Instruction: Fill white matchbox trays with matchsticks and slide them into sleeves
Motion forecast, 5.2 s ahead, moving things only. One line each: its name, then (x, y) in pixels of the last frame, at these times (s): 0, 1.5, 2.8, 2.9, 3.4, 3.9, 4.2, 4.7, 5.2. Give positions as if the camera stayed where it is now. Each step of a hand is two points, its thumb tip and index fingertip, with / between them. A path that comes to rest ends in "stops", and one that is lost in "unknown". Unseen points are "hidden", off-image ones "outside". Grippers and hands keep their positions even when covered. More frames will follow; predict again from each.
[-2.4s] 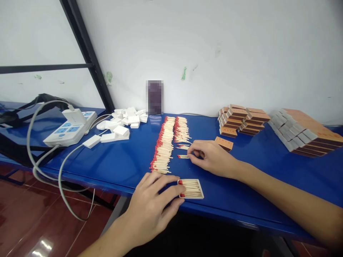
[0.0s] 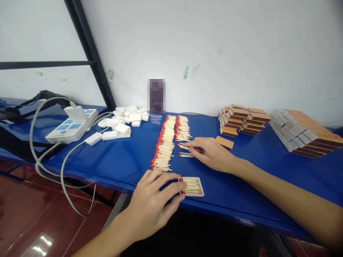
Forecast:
white matchbox tray: (191, 186) (192, 187) (189, 180) (189, 181) stops
small bunch of red-tipped matchsticks: (186, 154) (186, 159) (190, 160) (191, 160) (189, 179) (190, 179) (190, 179) (189, 179) hidden
left hand: (180, 194)/(187, 188) (180, 194)/(187, 177) (179, 186)/(182, 171) (179, 186)/(182, 170) (179, 186)/(181, 168) (181, 187)/(186, 178) (179, 187)/(186, 180) stops
right hand: (189, 148)/(181, 148) (183, 160)/(185, 161) (190, 161)/(192, 163) (190, 161)/(192, 163) (192, 185)/(193, 185) (190, 184)/(190, 185) (190, 185)/(189, 186) (192, 188)/(192, 187) (192, 147)/(191, 146)

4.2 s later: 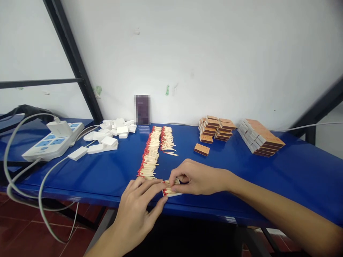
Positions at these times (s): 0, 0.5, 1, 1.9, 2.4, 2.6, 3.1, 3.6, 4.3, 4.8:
small bunch of red-tipped matchsticks: (171, 153) (171, 153) (171, 153) (170, 157) (172, 161) stops
right hand: (173, 191)/(172, 193) (174, 193)/(175, 193) (176, 156)/(175, 155) (172, 157)/(172, 160) (173, 150)/(174, 152) (173, 150)/(175, 154) (179, 153)/(179, 155) (187, 154)/(188, 156) (178, 156)/(180, 159) (175, 155)/(177, 158)

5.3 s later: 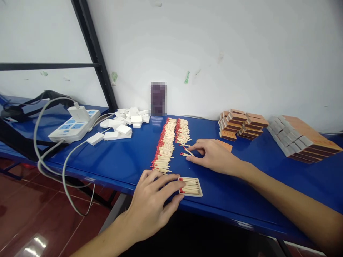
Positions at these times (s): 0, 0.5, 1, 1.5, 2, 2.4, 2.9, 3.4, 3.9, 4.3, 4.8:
white matchbox tray: (190, 186) (190, 187) (189, 185) (185, 180) (186, 183) (187, 184) stops
small bunch of red-tipped matchsticks: (188, 154) (190, 161) (191, 162) (189, 163) (187, 179) (186, 181) (186, 182) (188, 183) (188, 184) stops
left hand: (181, 193)/(186, 186) (182, 194)/(186, 186) (182, 191)/(186, 184) (177, 187)/(179, 174) (179, 189)/(185, 180) (177, 192)/(184, 188) (176, 192)/(184, 189) (178, 192)/(186, 180) (179, 193)/(185, 183) stops
right hand: (185, 156)/(187, 155) (190, 162)/(193, 164) (193, 163)/(196, 166) (190, 167)/(195, 169) (188, 187)/(190, 188) (187, 188)/(193, 186) (188, 186)/(192, 183) (188, 184)/(188, 183) (192, 187)/(192, 188) (194, 187)/(199, 188) (189, 188)/(200, 187)

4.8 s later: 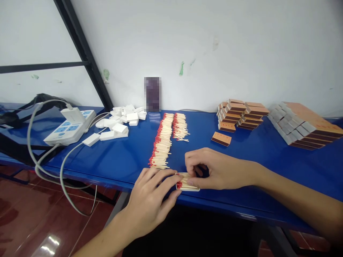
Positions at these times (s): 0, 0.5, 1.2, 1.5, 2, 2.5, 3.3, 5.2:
white matchbox tray: (188, 182) (188, 182) (189, 183) (189, 183) (189, 183) (187, 179) (186, 192) hidden
orange matchbox sleeve: (221, 138) (221, 138) (221, 138) (221, 138) (222, 138) (213, 182) (189, 190) (315, 145)
left hand: (178, 188)/(184, 179) (178, 189)/(182, 181) (179, 192)/(184, 179) (179, 191)/(185, 179) (177, 191)/(187, 185) (179, 187)/(180, 169) (192, 213)/(183, 180) (124, 144)/(126, 134)
right hand: (188, 184)/(199, 182) (192, 183)/(197, 182) (185, 185)/(190, 177) (184, 186)/(189, 177) (215, 141)/(219, 139) (218, 191)/(205, 169) (199, 201)/(189, 184) (310, 151)/(299, 149)

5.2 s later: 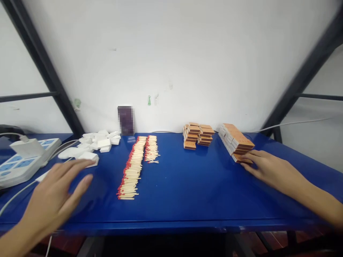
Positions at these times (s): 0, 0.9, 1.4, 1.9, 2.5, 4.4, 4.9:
white matchbox tray: (88, 157) (91, 161) (88, 158) (162, 208) (167, 201) stops
orange matchbox sleeve: (207, 131) (202, 131) (200, 144) (198, 159) stops
left hand: (90, 178)/(94, 165) (97, 163)/(102, 157) (98, 156)/(104, 150) (157, 198)/(172, 199) (160, 199)/(167, 197) (180, 248)/(172, 248) unknown
right hand: (242, 161)/(239, 160) (206, 139)/(199, 135) (179, 160)/(177, 161) (156, 163)/(159, 164) (157, 167)/(158, 169) (156, 161)/(153, 164) (156, 161)/(154, 166)

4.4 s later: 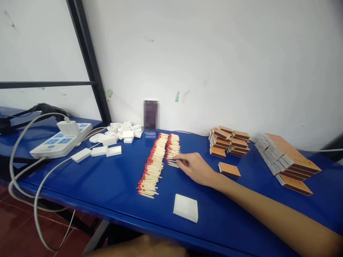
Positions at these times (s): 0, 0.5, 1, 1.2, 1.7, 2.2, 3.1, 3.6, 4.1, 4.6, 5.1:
right hand: (178, 162)/(173, 164) (178, 162)/(174, 167) (176, 169)/(174, 168) (175, 170)/(175, 169) (177, 171)/(175, 170) (176, 164)/(172, 162) stops

